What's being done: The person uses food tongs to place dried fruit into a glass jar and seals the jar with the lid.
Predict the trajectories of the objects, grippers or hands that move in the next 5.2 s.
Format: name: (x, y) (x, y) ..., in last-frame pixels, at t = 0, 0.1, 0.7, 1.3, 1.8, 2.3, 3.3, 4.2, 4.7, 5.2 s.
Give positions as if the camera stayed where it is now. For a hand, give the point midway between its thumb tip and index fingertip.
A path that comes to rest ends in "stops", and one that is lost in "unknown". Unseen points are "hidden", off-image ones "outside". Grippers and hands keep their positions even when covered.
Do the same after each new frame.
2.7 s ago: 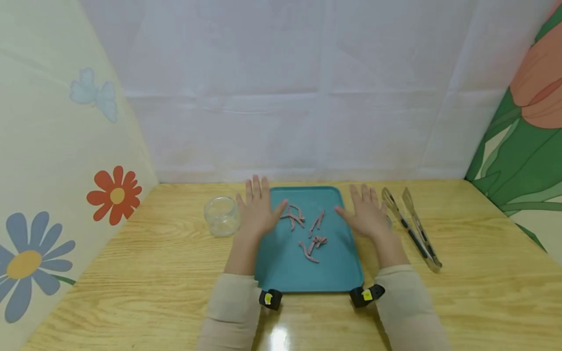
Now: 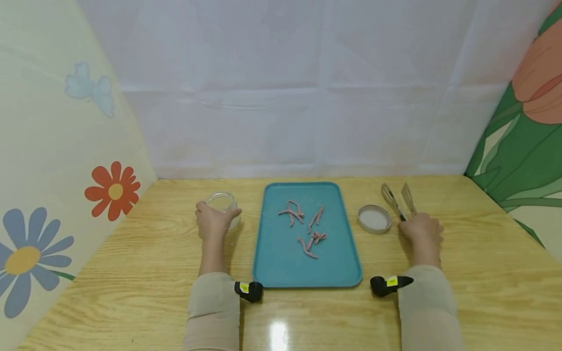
metal food tongs: (407, 213) (408, 212) (406, 210) (401, 194) (388, 192) (379, 197) (371, 218) (368, 238) stops
right hand: (399, 227) (400, 227) (400, 225) (396, 202) (380, 198) (377, 210) (374, 224) (371, 243) stops

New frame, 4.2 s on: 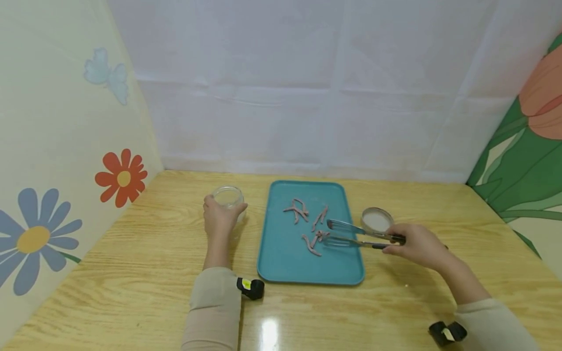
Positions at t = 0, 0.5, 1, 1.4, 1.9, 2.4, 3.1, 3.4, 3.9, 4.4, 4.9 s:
metal food tongs: (373, 239) (371, 240) (371, 239) (373, 239) (374, 238) (375, 237) (374, 237) (374, 239) (372, 240) (368, 233) (355, 221)
pink dried fruit strip: (322, 235) (322, 235) (322, 235) (323, 233) (324, 232) (323, 228) (322, 225) (323, 230) (322, 231) (317, 227) (304, 215)
right hand: (374, 244) (374, 246) (374, 246) (375, 245) (377, 246) (376, 243) (376, 245) (377, 248) (375, 248) (370, 241) (358, 231)

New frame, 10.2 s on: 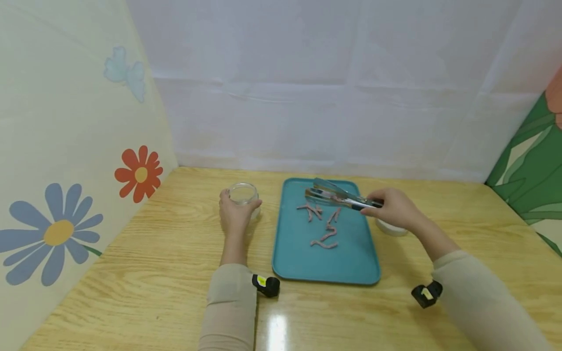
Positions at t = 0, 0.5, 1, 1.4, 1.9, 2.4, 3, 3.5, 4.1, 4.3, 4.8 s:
metal food tongs: (354, 200) (357, 208) (346, 209) (344, 210) (347, 210) (355, 207) (357, 203) (360, 204) (349, 209) (346, 211) (344, 214)
right hand: (353, 211) (356, 214) (345, 213) (342, 217) (345, 219) (351, 213) (356, 213) (358, 212) (350, 218) (346, 219) (343, 223)

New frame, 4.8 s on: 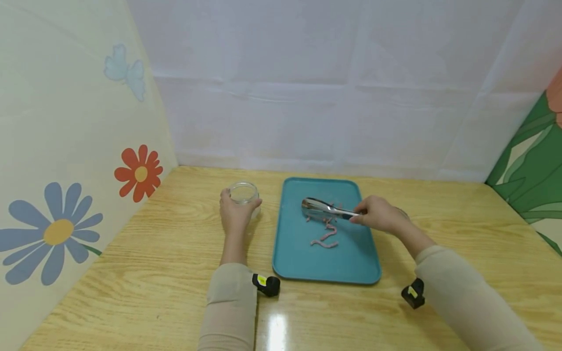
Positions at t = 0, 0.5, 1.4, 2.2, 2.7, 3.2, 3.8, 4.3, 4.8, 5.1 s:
metal food tongs: (343, 214) (343, 214) (347, 212) (352, 206) (349, 200) (331, 191) (303, 187) (285, 190) (276, 194) (275, 199)
pink dried fruit strips: (307, 208) (308, 208) (309, 205) (315, 197) (315, 190) (298, 180) (269, 177) (252, 176) (247, 184) (246, 191)
right hand: (343, 222) (341, 221) (344, 222) (349, 216) (348, 211) (328, 200) (298, 198) (279, 198) (271, 203) (270, 206)

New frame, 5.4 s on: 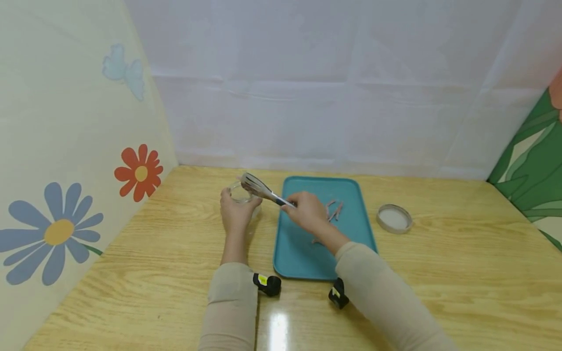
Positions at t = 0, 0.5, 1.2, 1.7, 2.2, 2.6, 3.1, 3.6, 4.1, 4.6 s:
metal food tongs: (277, 199) (280, 200) (293, 194) (303, 190) (316, 189) (327, 190) (339, 192) (350, 196) (359, 206) (366, 220)
right hand: (272, 207) (275, 207) (289, 204) (301, 199) (315, 197) (326, 198) (339, 201) (352, 207) (363, 217) (372, 233)

